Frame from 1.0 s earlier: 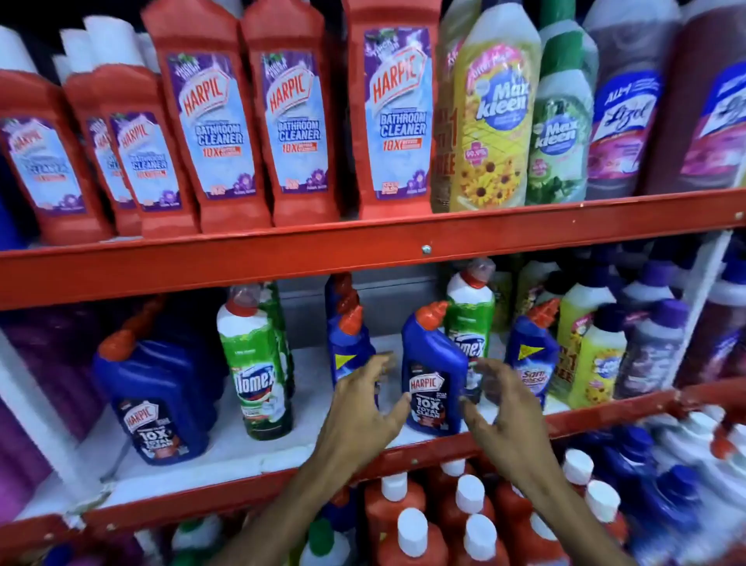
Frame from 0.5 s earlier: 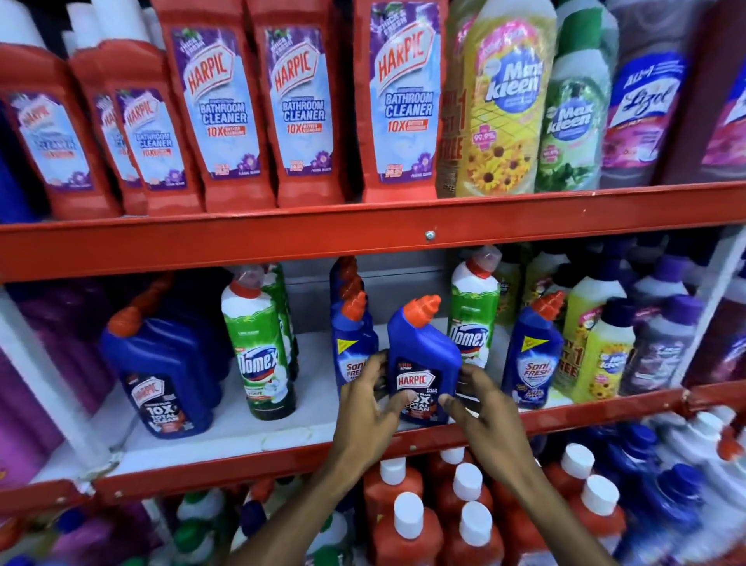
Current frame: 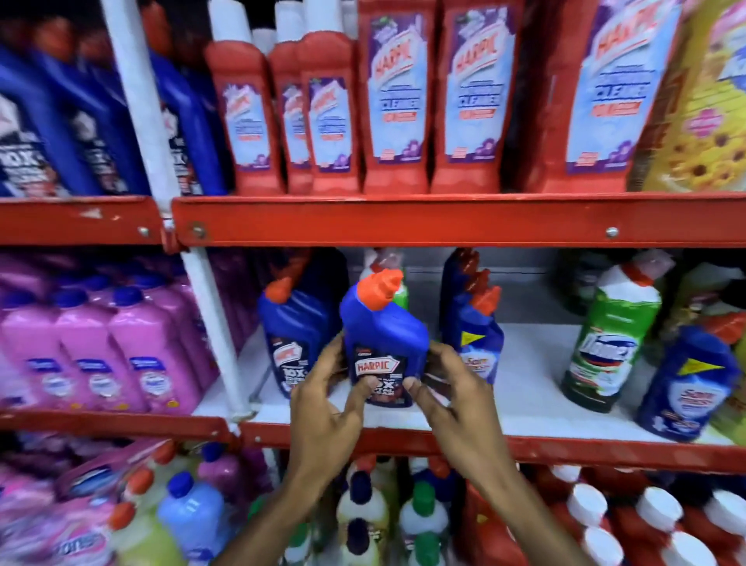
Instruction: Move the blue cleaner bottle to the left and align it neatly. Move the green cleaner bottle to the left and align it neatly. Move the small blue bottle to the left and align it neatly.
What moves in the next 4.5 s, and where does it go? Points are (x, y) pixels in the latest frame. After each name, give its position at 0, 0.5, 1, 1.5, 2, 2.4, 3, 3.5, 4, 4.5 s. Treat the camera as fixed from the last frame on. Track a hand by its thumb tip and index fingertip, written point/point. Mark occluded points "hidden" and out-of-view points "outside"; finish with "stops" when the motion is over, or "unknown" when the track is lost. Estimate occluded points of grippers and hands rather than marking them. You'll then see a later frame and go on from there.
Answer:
blue Harpic toilet cleaner bottle: (384, 345) (298, 361) stops
green Domex cleaner bottle: (612, 334) (612, 334) (612, 334) (612, 334) (619, 331) (604, 354) (399, 345) stops
left hand: (371, 380)/(355, 327) (288, 391)/(269, 351) (371, 400)/(356, 348) (573, 423)/(583, 373) (593, 377)/(584, 337) (586, 392)/(579, 351) (399, 388)/(384, 342) (400, 394)/(380, 353) (618, 423)/(621, 379) (686, 420)/(678, 379)
right hand: (410, 381)/(413, 346) (318, 388)/(324, 363) (416, 400)/(429, 344) (605, 410)/(647, 365) (630, 387)/(647, 355) (620, 398)/(631, 359) (420, 374)/(422, 340) (445, 398)/(450, 358) (702, 446)/(708, 415) (721, 427)/(724, 396)

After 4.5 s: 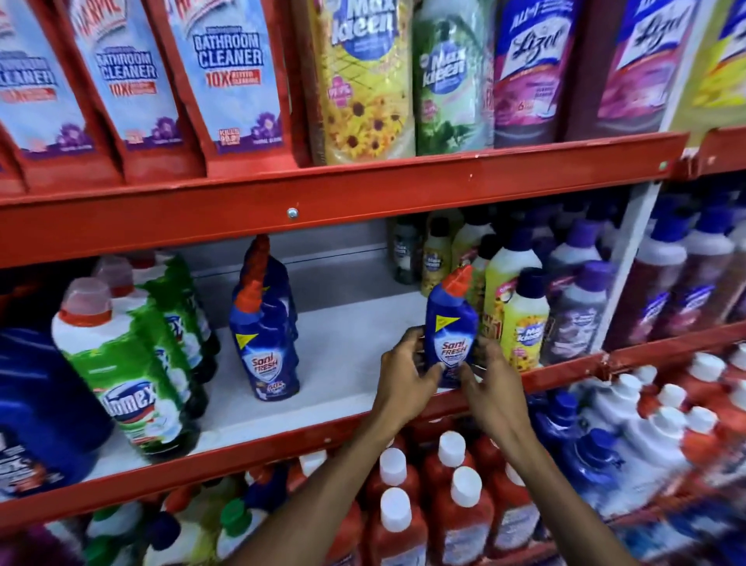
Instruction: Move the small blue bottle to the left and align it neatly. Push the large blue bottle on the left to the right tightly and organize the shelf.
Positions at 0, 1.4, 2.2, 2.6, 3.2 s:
blue Harpic toilet cleaner bottle: (28, 429) (28, 429) (28, 429) (28, 429) (9, 421)
green Domex cleaner bottle: (124, 377) (124, 377) (124, 377) (157, 368) (125, 378)
small blue Sani Fresh bottle: (450, 331) (258, 374) (252, 377) stops
left hand: (440, 368)/(435, 333) (234, 368)/(258, 362) (59, 444)/(59, 407) (53, 420)/(107, 386) outside
right hand: (464, 367)/(465, 340) (289, 378)/(282, 352) (162, 420)/(167, 382) (213, 425)/(216, 399) (1, 458)/(60, 406)

